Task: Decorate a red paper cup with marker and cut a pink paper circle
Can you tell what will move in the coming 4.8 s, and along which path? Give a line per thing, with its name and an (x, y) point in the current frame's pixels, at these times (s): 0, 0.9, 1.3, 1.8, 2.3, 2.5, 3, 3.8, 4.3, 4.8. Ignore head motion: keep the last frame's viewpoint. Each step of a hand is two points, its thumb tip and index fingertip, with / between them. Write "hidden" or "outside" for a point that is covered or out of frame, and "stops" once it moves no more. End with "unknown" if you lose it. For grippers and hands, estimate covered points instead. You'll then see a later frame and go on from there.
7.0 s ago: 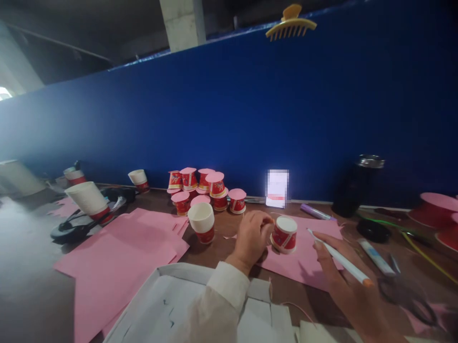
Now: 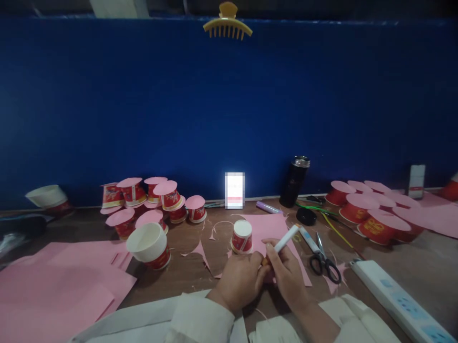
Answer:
left hand: (264, 266)/(260, 268) (263, 261)/(256, 260) (266, 267)/(258, 264) (272, 269)/(261, 265) (270, 270)/(262, 268) (274, 269)/(261, 266) (272, 269)/(265, 266) (269, 274)/(264, 275) (272, 268)/(263, 268) (268, 266)/(262, 267)
right hand: (268, 246)/(263, 244) (265, 244)/(264, 252) (267, 240)/(262, 243) (271, 236)/(265, 243) (270, 238)/(267, 243) (269, 236)/(269, 246) (268, 238)/(270, 247) (266, 239)/(269, 248) (269, 237)/(269, 245) (269, 238)/(270, 247)

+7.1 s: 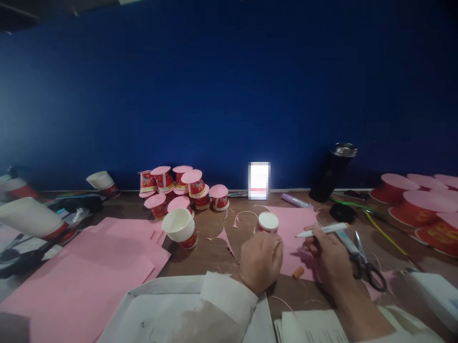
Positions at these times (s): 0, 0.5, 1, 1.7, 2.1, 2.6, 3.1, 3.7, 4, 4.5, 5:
red paper cup with white base: (267, 225) (267, 225) (266, 226) (275, 232) (302, 218) (267, 208) (263, 209) (256, 205) (253, 207) (255, 207) (258, 207)
white marker with orange end: (323, 230) (325, 230) (324, 235) (316, 240) (327, 241) (317, 236) (316, 236) stops
orange marker cap: (298, 272) (301, 274) (309, 287) stops
left hand: (279, 243)/(279, 242) (305, 278)/(292, 274) (275, 234)/(255, 209) (274, 228)/(260, 206) (293, 244)/(290, 243) (261, 224)/(260, 223) (254, 223)/(255, 222) (254, 221)/(253, 221) (262, 219)/(264, 225) (261, 226)/(262, 239) (262, 225)/(265, 239)
right hand: (312, 223)/(306, 229) (314, 224)/(308, 232) (309, 225)/(304, 218) (294, 231)/(294, 229) (304, 239)/(310, 232) (301, 229)/(300, 223) stops

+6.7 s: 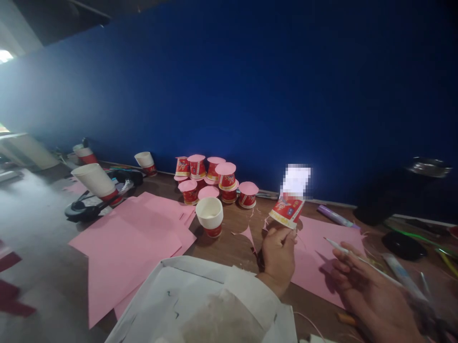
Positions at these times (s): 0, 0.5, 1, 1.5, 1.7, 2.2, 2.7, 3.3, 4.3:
red paper cup with white base: (288, 210) (296, 222) (294, 232) stops
white marker with orange end: hidden (367, 264) (375, 267) (380, 266) (388, 267) (380, 270) (369, 270) (361, 263) (368, 264)
orange marker cap: (346, 319) (346, 319) (346, 319) (351, 315) (330, 275) (325, 261) (324, 262) (323, 262) (330, 265)
left hand: (291, 231)/(301, 240) (294, 235)/(300, 241) (307, 250)/(314, 268) (349, 316)/(338, 308) (328, 276)/(328, 269) (321, 263)/(330, 258) (323, 264)/(328, 259) (323, 264)/(323, 262) (332, 273)/(329, 263)

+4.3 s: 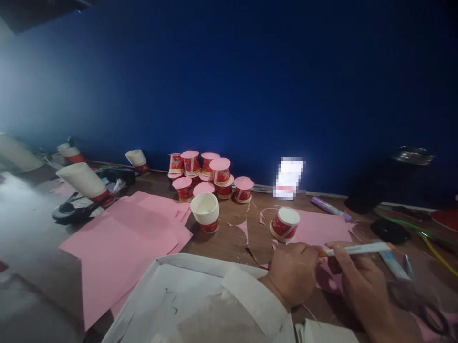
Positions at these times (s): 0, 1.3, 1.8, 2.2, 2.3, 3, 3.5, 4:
white marker with orange end: (358, 250) (358, 249) (358, 248) (304, 201) (280, 198) (268, 206) stops
orange marker cap: (323, 253) (323, 253) (322, 252) (284, 217) (279, 217) (261, 217) stops
left hand: (324, 261)/(321, 251) (325, 261)/(322, 250) (325, 258)/(322, 249) (284, 219)/(286, 216) (270, 211)/(272, 210) (259, 219)/(258, 221) stops

